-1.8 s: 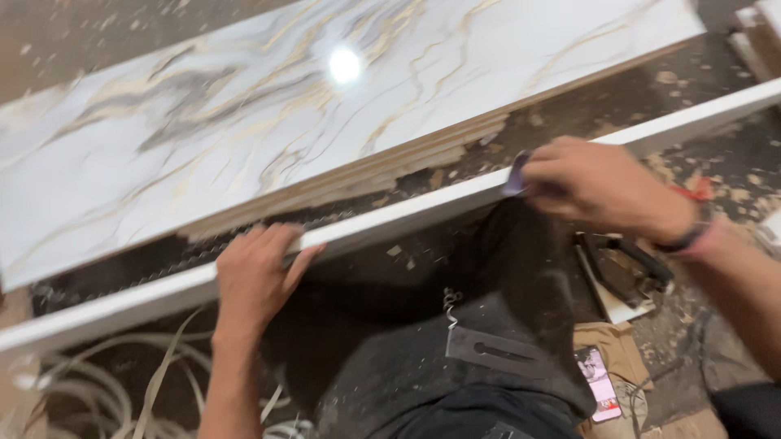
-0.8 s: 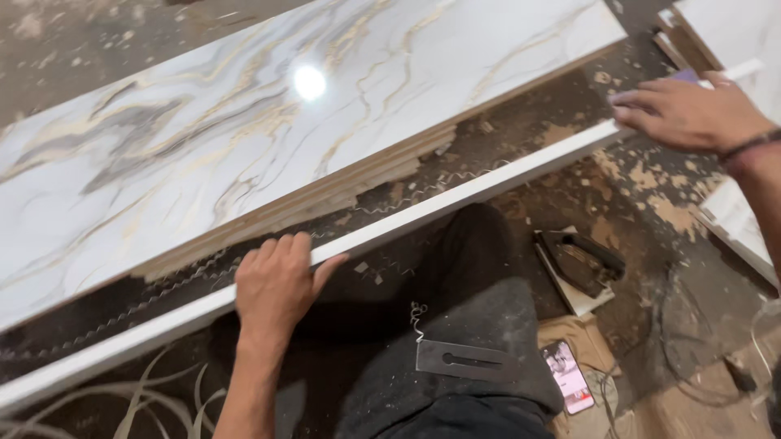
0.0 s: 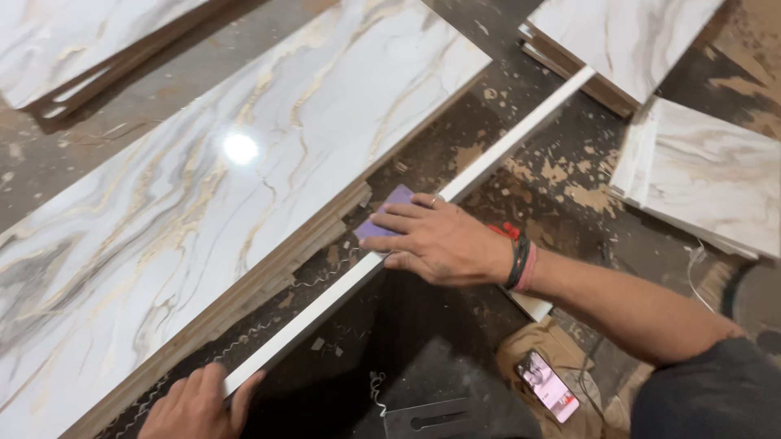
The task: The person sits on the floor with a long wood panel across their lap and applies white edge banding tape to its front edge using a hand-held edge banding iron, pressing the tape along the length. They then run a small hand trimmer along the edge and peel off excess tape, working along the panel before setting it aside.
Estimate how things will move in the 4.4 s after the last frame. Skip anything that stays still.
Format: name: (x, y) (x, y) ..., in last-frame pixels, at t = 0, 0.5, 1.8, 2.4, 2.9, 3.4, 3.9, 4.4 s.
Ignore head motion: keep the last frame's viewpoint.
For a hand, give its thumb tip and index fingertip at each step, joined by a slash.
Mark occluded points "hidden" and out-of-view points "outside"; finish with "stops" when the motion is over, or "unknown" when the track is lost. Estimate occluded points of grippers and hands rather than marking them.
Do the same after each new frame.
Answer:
long white marble-patterned panel with banded edge: (262, 360) (278, 350) (237, 384) (258, 364) (335, 290) (332, 287) (333, 285) (331, 278)
purple sandpaper piece: (388, 216) (444, 170) (391, 215) (405, 209) (512, 119) (496, 119) (448, 161) (418, 195)
left hand: (255, 375)/(220, 391) (257, 379)/(224, 388) (246, 391)/(196, 408) (235, 391)/(191, 405) (327, 298)/(297, 305) (316, 294)/(287, 302) (321, 294)/(291, 304) (318, 290)/(294, 288)
right hand: (428, 229)/(399, 216) (489, 162)/(461, 162) (398, 245)/(377, 238) (395, 238)/(395, 196) (492, 142)/(496, 107) (475, 148)/(487, 112) (434, 180)/(459, 143) (414, 209)/(420, 166)

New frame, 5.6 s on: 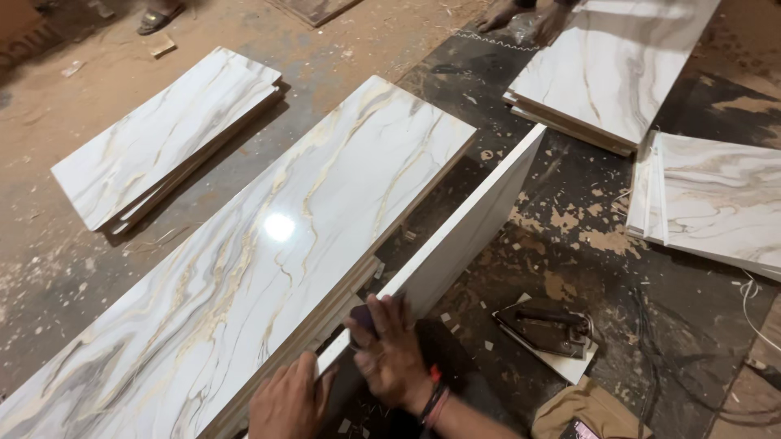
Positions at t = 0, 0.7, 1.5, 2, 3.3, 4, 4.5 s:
long white marble-patterned panel with banded edge: (336, 363) (293, 407) outside outside outside outside outside
purple sandpaper piece: (371, 321) (380, 306) (351, 270) (388, 233) (287, 360) outside (366, 275)
left hand: (331, 371)/(308, 372) (281, 423)/(251, 429) outside outside outside outside outside
right hand: (379, 320)/(377, 294) (382, 321)/(378, 287) (324, 305)/(324, 267) (353, 258)/(358, 220) (301, 380)/(302, 370) outside (353, 286)/(356, 279)

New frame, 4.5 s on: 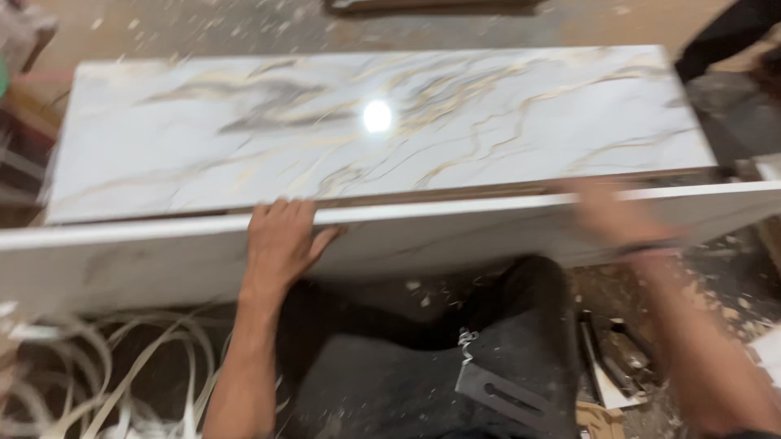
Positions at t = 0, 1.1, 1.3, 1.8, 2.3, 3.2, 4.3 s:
long white marble-patterned panel with banded edge: (390, 244) (464, 238) (476, 243) (507, 245) (511, 241) (491, 231) (484, 239)
purple sandpaper piece: (586, 187) (690, 189) (578, 206) (708, 202) (526, 206) (640, 191) (598, 187)
left hand: (340, 233)/(311, 214) (386, 247)/(346, 227) (363, 253)/(322, 240) (350, 257)/(307, 241) (339, 251)/(295, 244) (359, 234)/(321, 220) (371, 249)/(337, 223)
right hand: (570, 186)/(567, 185) (651, 202)/(638, 193) (543, 224)/(531, 210) (657, 211)/(648, 205) (511, 237)/(502, 223) (570, 196)/(602, 166) (563, 197)/(553, 172)

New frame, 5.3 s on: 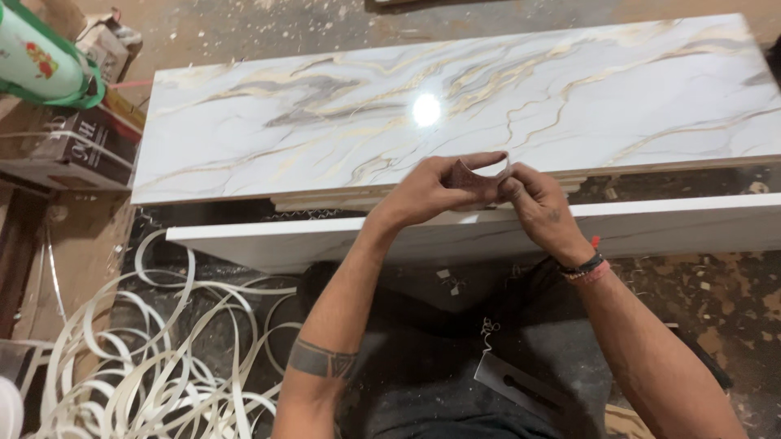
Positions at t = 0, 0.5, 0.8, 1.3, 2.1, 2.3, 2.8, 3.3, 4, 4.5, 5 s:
long white marble-patterned panel with banded edge: (494, 234) (486, 234) (485, 235) (481, 234) (474, 232) (482, 230) (489, 222) (488, 227) (477, 229) (470, 221) (470, 217)
purple sandpaper piece: (481, 179) (435, 196) (471, 203) (297, 212) (471, 197) (211, 209) (422, 196) (204, 209) (150, 213) (451, 184) (411, 182)
left hand: (493, 191)/(506, 155) (493, 225)/(500, 212) (521, 215)/(525, 196) (326, 245)/(342, 220) (482, 226)/(481, 209) (233, 221)/(240, 193) (439, 226)/(443, 206) (230, 227)/(240, 212) (148, 213)/(133, 181) (471, 208)/(464, 174) (437, 209)/(428, 174)
right hand: (494, 187)/(488, 186) (534, 200)/(539, 199) (539, 193)/(545, 199) (548, 190)/(552, 206) (556, 185)/(567, 201) (550, 190)/(554, 199) (541, 181)/(543, 199) (546, 180)/(548, 199) (544, 178)/(549, 199) (540, 159)/(544, 183) (541, 152)/(544, 179)

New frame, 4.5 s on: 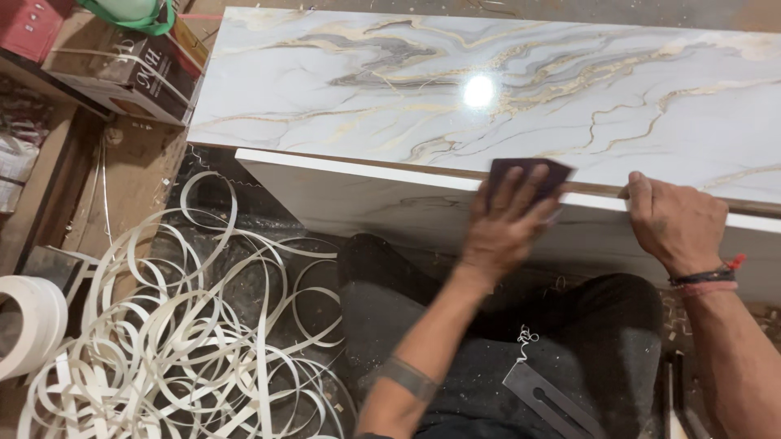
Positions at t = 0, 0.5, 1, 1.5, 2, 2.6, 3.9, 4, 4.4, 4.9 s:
long white marble-patterned panel with banded edge: (537, 228) (537, 224) (562, 226) (584, 239) (584, 237) (588, 244) (578, 238) (574, 241) (571, 249) (585, 254)
purple sandpaper piece: (528, 185) (483, 175) (318, 146) (230, 145) (447, 188) (556, 218) (224, 168) (190, 172) (520, 188) (681, 193)
left hand: (543, 215)/(547, 178) (505, 208)/(505, 170) (353, 164)/(317, 137) (269, 153)/(247, 121) (469, 214)/(468, 179) (576, 254)/(594, 224) (191, 142)/(195, 129) (158, 155)/(174, 146) (506, 202)/(528, 180) (506, 249)/(503, 205)
right hand: (636, 175)/(630, 202) (639, 168)/(630, 197) (619, 169)/(628, 202) (624, 175)/(626, 201) (622, 188)/(621, 205) (626, 193)/(624, 199) (631, 191)/(629, 213) (630, 196)/(629, 221) (626, 228)/(628, 198) (691, 212)/(685, 197)

